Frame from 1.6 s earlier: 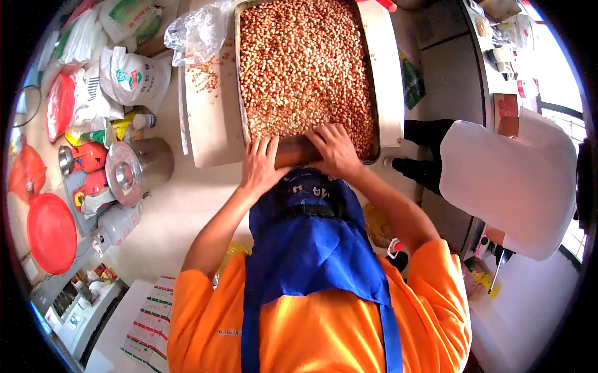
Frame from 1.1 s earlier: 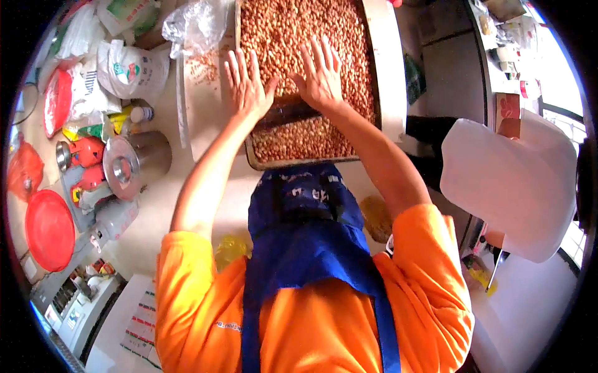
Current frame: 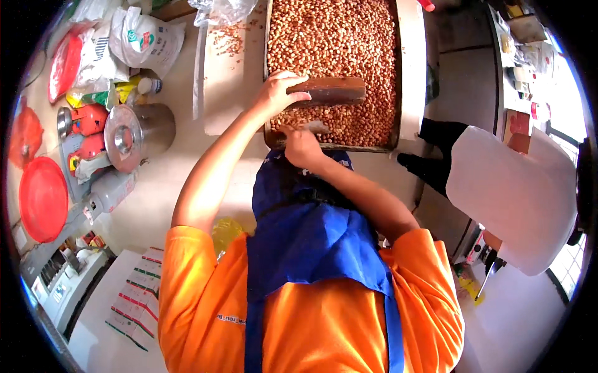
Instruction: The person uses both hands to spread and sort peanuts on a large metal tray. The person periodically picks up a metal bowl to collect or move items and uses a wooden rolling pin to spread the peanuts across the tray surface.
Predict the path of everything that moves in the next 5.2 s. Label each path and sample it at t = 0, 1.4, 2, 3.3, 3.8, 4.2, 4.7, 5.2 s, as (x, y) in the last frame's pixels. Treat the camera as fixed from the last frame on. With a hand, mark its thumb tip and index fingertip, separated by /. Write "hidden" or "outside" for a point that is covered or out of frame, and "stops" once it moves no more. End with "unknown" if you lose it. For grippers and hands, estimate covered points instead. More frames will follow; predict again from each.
wooden rolling pin: (323, 90) (306, 89) (318, 132) (331, 93) (330, 93) (333, 93) (323, 95) (323, 102)
left hand: (309, 96)/(307, 76) (303, 54)/(275, 25) (311, 148)/(303, 112) (314, 105)/(318, 80) (313, 105)/(319, 79) (313, 104)/(320, 79) (301, 112)/(316, 80) (320, 89)/(300, 53)
right hand: (290, 140)/(284, 128) (314, 58)/(332, 32) (328, 148)/(336, 115) (333, 142)/(318, 127) (313, 148)/(294, 137) (288, 143)/(275, 129) (348, 100)/(344, 79) (327, 84)/(352, 57)

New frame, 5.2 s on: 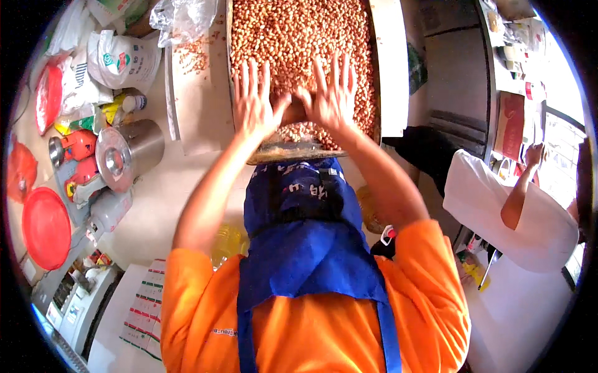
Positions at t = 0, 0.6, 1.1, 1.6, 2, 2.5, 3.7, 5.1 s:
wooden rolling pin: (292, 109) (294, 124) (290, 113) (300, 108) (298, 114) (332, 127) (332, 127) (324, 98)
left hand: (287, 96)/(260, 62) (288, 143)/(273, 109) (287, 86)/(257, 55) (279, 126)/(276, 91) (275, 130)/(277, 101) (307, 141)/(317, 110) (317, 146)/(315, 111) (317, 68)/(282, 39)
right hand: (293, 89)/(317, 56) (315, 136)/(310, 106) (295, 84)/(314, 60) (353, 94)/(352, 77) (341, 80)/(335, 62) (353, 137)/(348, 108) (355, 132)/(352, 107) (322, 68)/(341, 32)

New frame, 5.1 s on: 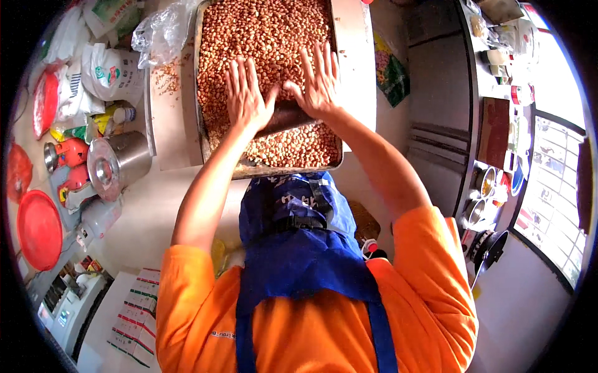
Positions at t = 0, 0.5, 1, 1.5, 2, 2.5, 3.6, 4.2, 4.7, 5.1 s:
wooden rolling pin: (286, 116) (294, 141) (285, 123) (294, 142) (292, 137) (302, 122) (298, 116) (296, 117) (288, 148) (263, 115)
left hand: (280, 86)/(248, 58) (284, 159)/(278, 124) (281, 97)/(250, 67) (285, 162)/(276, 126) (290, 125)/(267, 88) (286, 137)/(285, 111) (286, 131)/(286, 101) (285, 132)/(284, 101) (269, 164)/(271, 130) (257, 86)/(228, 61)
right hand: (283, 86)/(304, 49) (314, 154)/(314, 121) (284, 93)/(304, 59) (312, 152)/(311, 123) (290, 118)/(310, 84) (332, 161)/(321, 158) (284, 164)/(269, 156) (286, 153)/(273, 141) (306, 150)/(302, 125) (264, 88)/(283, 50)

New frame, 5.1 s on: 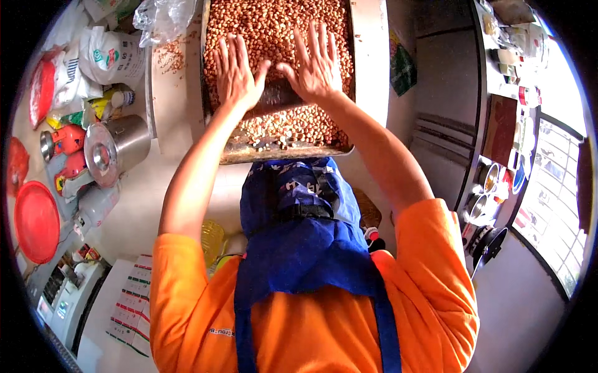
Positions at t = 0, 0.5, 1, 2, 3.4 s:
wooden rolling pin: (278, 96) (294, 124) (301, 111) (300, 132) (314, 99)
left hand: (273, 65)/(243, 37) (286, 144)/(278, 107) (299, 89)/(271, 53) (305, 131)/(292, 90) (292, 114)/(300, 89)
right hand: (280, 68)/(302, 30) (316, 131)/(312, 105) (305, 80)/(328, 49) (306, 119)/(325, 104) (299, 148)/(282, 141)

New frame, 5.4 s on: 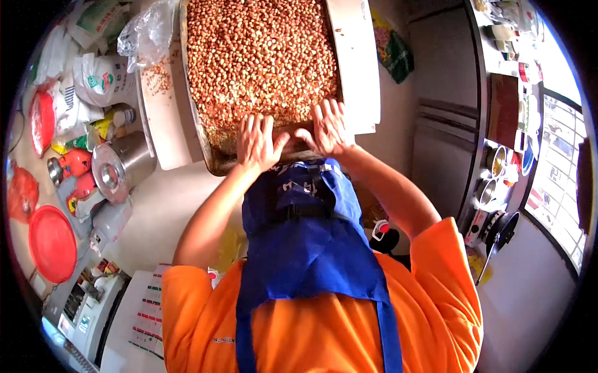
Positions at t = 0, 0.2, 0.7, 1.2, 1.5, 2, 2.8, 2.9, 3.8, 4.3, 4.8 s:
wooden rolling pin: (293, 137) (290, 115) (298, 103) (296, 104) (290, 121) (283, 106) (282, 139) (276, 144) (260, 106) (261, 90) (260, 109)
left hand: (289, 133)/(269, 118) (281, 106)/(261, 95) (285, 121)/(281, 97) (283, 125)/(277, 92) (276, 143)/(274, 107) (271, 81)/(241, 54) (306, 72)/(307, 45) (292, 81)/(296, 55) (250, 114)/(232, 86) (250, 78)/(216, 53) (224, 67)/(203, 47)
right hand: (292, 133)/(314, 109) (294, 89)/(303, 79) (325, 137)/(325, 132) (330, 123)/(322, 111) (321, 128)/(307, 97) (285, 83)/(304, 46) (295, 153)/(298, 119) (296, 155)/(294, 122) (268, 123)/(268, 84) (256, 88)/(272, 47) (284, 103)/(271, 86)

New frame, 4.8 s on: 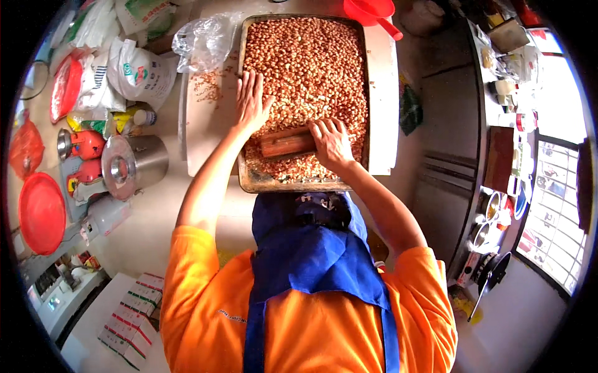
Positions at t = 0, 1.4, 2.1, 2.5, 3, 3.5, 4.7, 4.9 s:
wooden rolling pin: (295, 141) (296, 154) (293, 154) (301, 164) (301, 164) (294, 147) (280, 133) (279, 126)
left hand: (273, 95)/(259, 71) (281, 171)/(279, 137) (288, 150)/(262, 122) (275, 136)/(256, 110) (293, 157)/(295, 134) (288, 165)/(280, 128) (277, 113)/(248, 84) (276, 105)/(243, 79)
right hand: (319, 140)/(312, 122) (318, 164)/(315, 136) (296, 155)/(313, 124) (348, 133)/(363, 111) (312, 154)/(314, 128) (307, 161)/(315, 128) (280, 119)/(303, 86) (282, 110)/(301, 79)

